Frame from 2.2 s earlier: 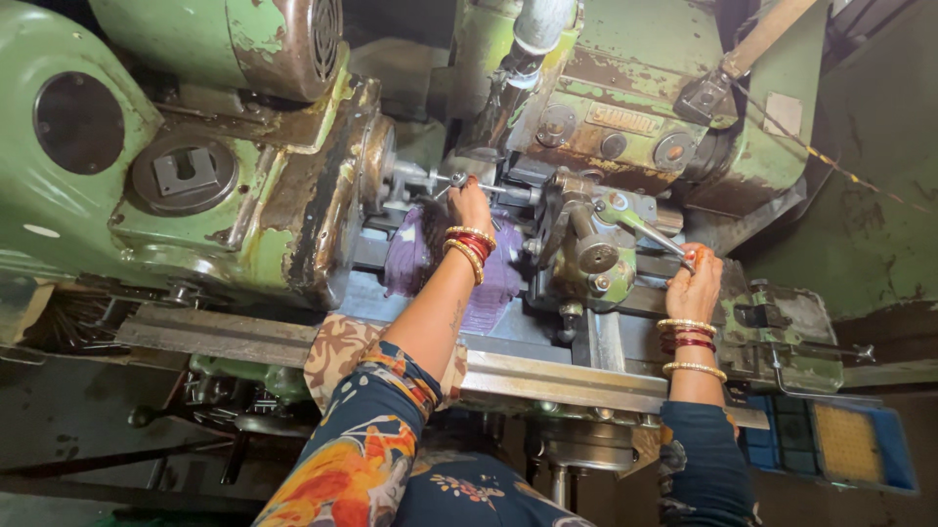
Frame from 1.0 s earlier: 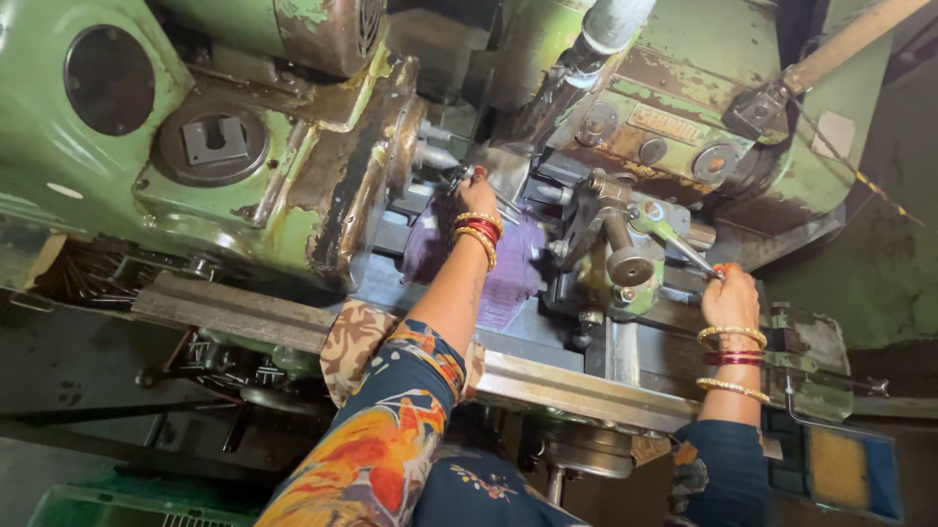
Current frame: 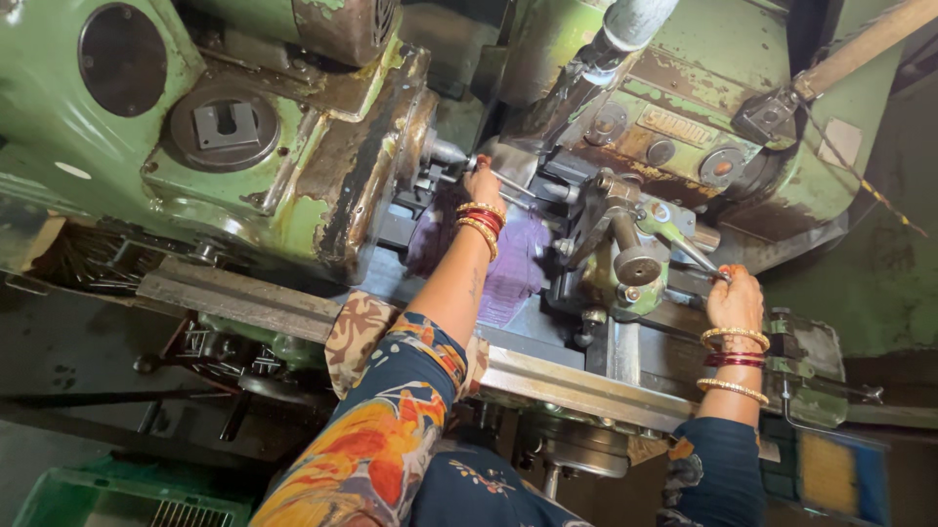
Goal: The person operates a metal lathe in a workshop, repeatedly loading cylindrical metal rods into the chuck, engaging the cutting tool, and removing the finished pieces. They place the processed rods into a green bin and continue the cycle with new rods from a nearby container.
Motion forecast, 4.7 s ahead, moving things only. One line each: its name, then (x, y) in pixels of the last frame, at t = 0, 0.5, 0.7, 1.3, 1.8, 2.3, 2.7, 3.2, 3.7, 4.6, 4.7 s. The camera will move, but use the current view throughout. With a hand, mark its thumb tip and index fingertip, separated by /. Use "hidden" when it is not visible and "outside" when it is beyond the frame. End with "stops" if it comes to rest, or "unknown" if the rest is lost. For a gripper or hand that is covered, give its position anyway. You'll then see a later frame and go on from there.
steel rod: (506, 199) (506, 189) (505, 191) hidden hidden (127, 437) outside outside (67, 524) outside outside
small metal clamp ring (lathe dog): hidden (445, 175) (443, 177) hidden hidden (142, 390) (267, 447) (243, 450) (235, 462) (381, 381) (389, 383)
tailstock lever with black knob: (690, 250) (678, 253) (680, 256) (710, 256) stops
thin metal hex key: hidden hidden hidden (876, 417) (656, 421) (459, 423) (317, 425) (291, 442) (261, 461) (414, 380) (423, 381)
beige floral cloth: (388, 344) (388, 344) (388, 344) (388, 344) (388, 344) (388, 344) (378, 377) (356, 465) stops
left hand: (481, 153)/(480, 165) (483, 151)/(484, 156) (481, 153)/(483, 159) (501, 173)/(499, 177) (535, 234)/(510, 190) (167, 374)/(147, 382) (270, 457)/(257, 431) (226, 466)/(214, 446) (233, 473)/(230, 449) (311, 483)/(286, 479) (319, 471)/(298, 471)
right hand: (722, 280)/(723, 275) (699, 298)/(708, 290) (703, 297)/(708, 287) (871, 405)/(894, 388) (678, 425)/(685, 419) (430, 440)/(431, 435) (322, 410)/(322, 418) (286, 431)/(285, 437) (262, 448)/(262, 463) (413, 381)/(421, 377) (422, 385)/(430, 381)

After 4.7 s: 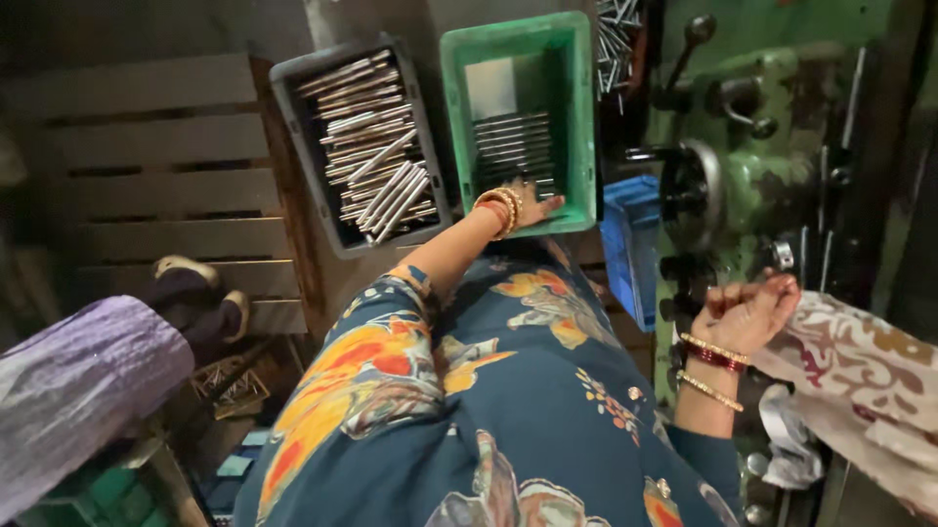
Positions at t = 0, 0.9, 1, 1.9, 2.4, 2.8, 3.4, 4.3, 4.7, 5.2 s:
steel rod: hidden (383, 41) (520, 62) (794, 228) (782, 256) (725, 280) (662, 148) outside outside outside
small metal clamp ring (lathe dog): (784, 253) (734, 219) (700, 171) (802, 225) (715, 284) (709, 330) (645, 145) outside outside outside
thin metal hex key: (781, 274) hidden hidden hidden hidden hidden hidden outside outside outside
left hand: (560, 195)/(534, 169) (389, 13)/(401, 37) (548, 60)/(545, 67) (793, 293)/(853, 272) (750, 334)/(748, 324) (722, 338)/(718, 316) (675, 164)/(657, 161) outside outside outside
right hand: (783, 278)/(780, 279) (736, 237)/(718, 237) (698, 187)/(688, 185) (783, 231)/(759, 239) (704, 272)/(667, 296) (715, 284)/(683, 284) (716, 276)/(699, 274) outside outside outside

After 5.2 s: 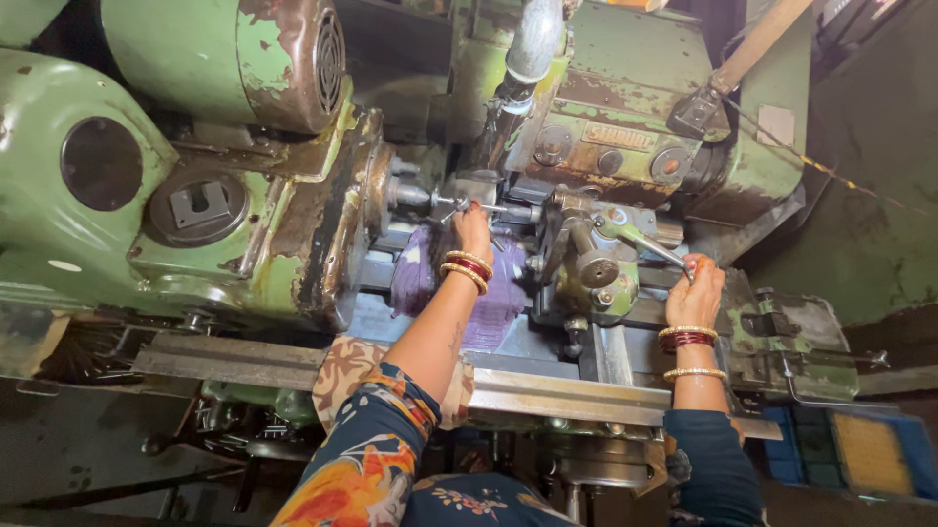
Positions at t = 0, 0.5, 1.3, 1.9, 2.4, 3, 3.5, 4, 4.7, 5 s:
steel rod: (487, 208) (487, 208) (487, 208) (487, 208) (487, 208) (477, 241) (477, 237) (477, 225) (373, 302) (302, 354)
steel rod: (482, 228) (483, 229) (480, 227) (479, 227) (480, 228) (473, 225) (475, 218) (474, 206) (465, 205) (465, 205)
small metal clamp ring (lathe dog): (462, 205) (458, 204) (454, 203) (454, 203) (458, 204) (441, 206) (442, 204) (440, 199) (432, 200) (432, 200)
small metal clamp ring (lathe dog): (435, 199) (435, 199) (435, 199) (435, 199) (435, 199) hidden hidden (404, 214) (312, 284) (249, 330)
thin metal hex key: (690, 269) (688, 274) (686, 273) (686, 273) hidden hidden hidden hidden (868, 371) hidden
left hand: (475, 203)/(484, 212) (472, 200)/(479, 210) (469, 201)/(476, 208) (468, 200)/(474, 203) (473, 202)/(479, 212) (453, 201)/(459, 205) (448, 195)/(457, 199) (448, 191)/(456, 195) (492, 237)/(488, 244) (510, 253)/(499, 238)
right hand: (692, 273)/(690, 261) (691, 273)/(687, 263) (689, 274)/(684, 261) (689, 273)/(684, 260) (690, 272)/(690, 262) (691, 271)/(692, 265) (691, 268)/(690, 263) (681, 276)/(683, 271) (849, 378)/(870, 359) (809, 464)/(825, 460)

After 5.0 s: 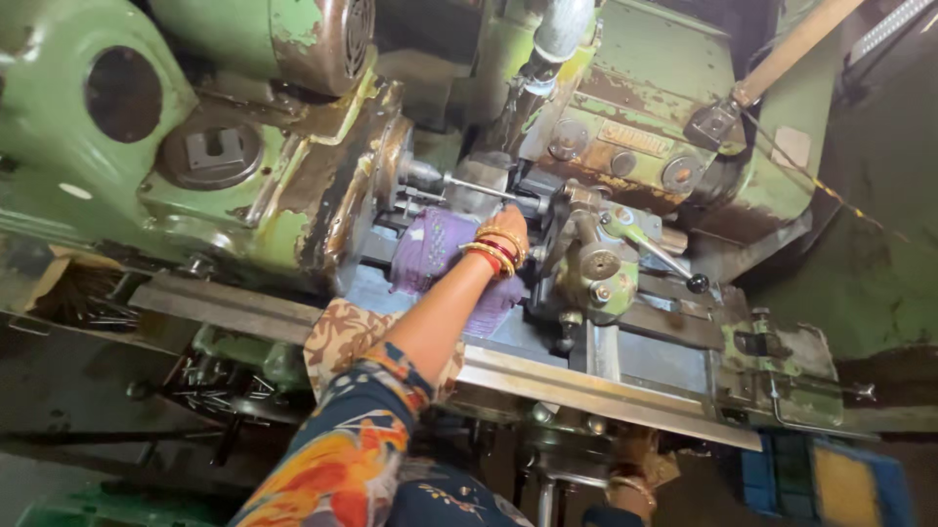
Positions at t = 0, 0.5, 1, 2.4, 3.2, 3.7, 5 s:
steel rod: (311, 309) (117, 419) (172, 510) (272, 510) outside hidden hidden
steel rod: hidden hidden hidden hidden outside (124, 511) outside
small metal clamp ring (lathe dog): (254, 284) (83, 383) (221, 473) (263, 474) (324, 424) (249, 440) outside
left hand: (519, 237)/(510, 222) (94, 386)/(101, 369) (217, 488)/(205, 469) (268, 492)/(264, 486) outside (141, 518)/(138, 508) outside
right hand: (795, 470)/(811, 468) (516, 465)/(510, 455) (261, 451)/(259, 460) (319, 438)/(323, 436) (360, 416)/(365, 422) (275, 427)/(272, 442) outside

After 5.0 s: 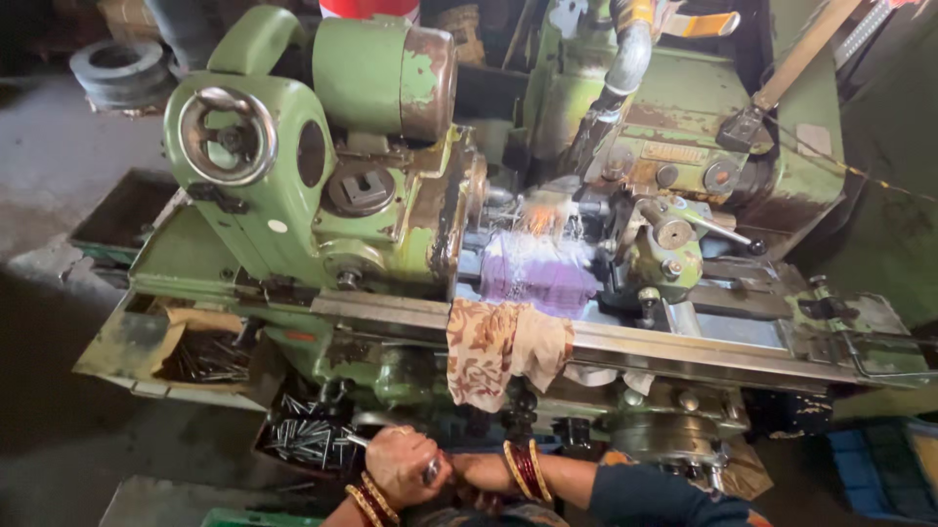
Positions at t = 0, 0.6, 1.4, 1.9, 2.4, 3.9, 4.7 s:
steel rod: (381, 451) (352, 485) (376, 482) (480, 427) (569, 232) (564, 211) (563, 211)
small metal clamp ring (lathe dog): (432, 470) (345, 502) (369, 495) (469, 438) (553, 187) stops
thin metal hex key: hidden hidden hidden (500, 426) (777, 208) (745, 237) (746, 235)
left hand: (447, 453)/(429, 456) (365, 468)/(353, 493) (390, 473)/(369, 496) (489, 429)/(464, 443) (570, 194)/(570, 205) (556, 201)/(557, 204) (555, 199)/(554, 203)
right hand: (437, 459)/(456, 480) (537, 457)/(537, 468) (543, 490)/(545, 490) (527, 434)/(516, 432) (764, 206)/(765, 199) (746, 234)/(738, 230) (748, 236)/(738, 227)

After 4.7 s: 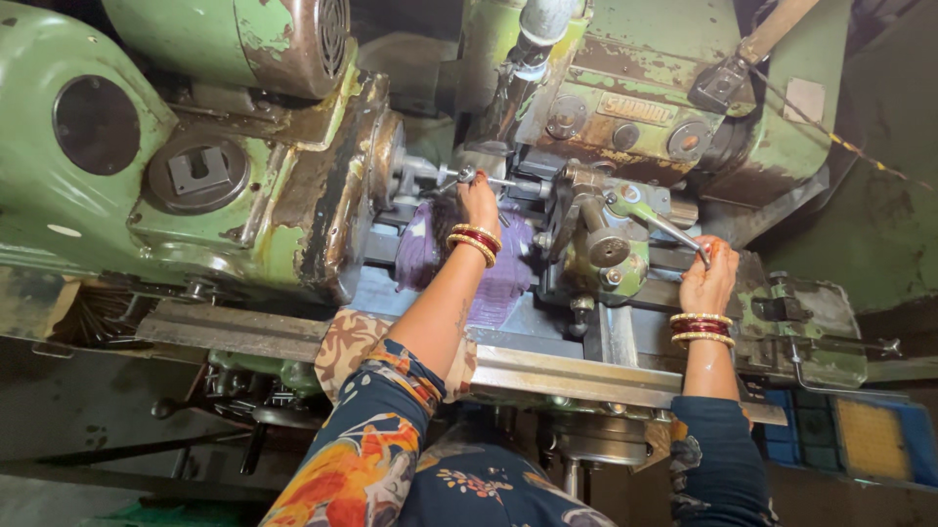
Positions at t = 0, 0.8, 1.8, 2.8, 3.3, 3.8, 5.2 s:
steel rod: (495, 181) (495, 181) (484, 211) (483, 201) (480, 202) hidden (169, 516)
steel rod: (482, 199) (481, 199) (478, 192) (483, 179) (480, 180) (476, 189) hidden
small metal clamp ring (lathe dog): (443, 174) (443, 174) hidden (407, 189) (403, 190) hidden (221, 477)
small metal clamp ring (lathe dog): (466, 176) (466, 174) (446, 175) (444, 173) (440, 173) (438, 184) hidden
thin metal hex key: (705, 255) (705, 256) hidden hidden (743, 273) hidden (248, 470)
left hand: (480, 173)/(482, 175) (480, 173)/(484, 176) (457, 169)/(468, 174) (447, 157)/(458, 161) (448, 164)/(456, 171) (515, 234)/(504, 220) (222, 486)/(205, 463)
right hand: (707, 256)/(698, 243) (704, 254)/(697, 244) (700, 253)/(699, 250) (689, 262)/(690, 252) (746, 280)/(755, 244) (748, 424)/(758, 421) (255, 454)/(254, 469)

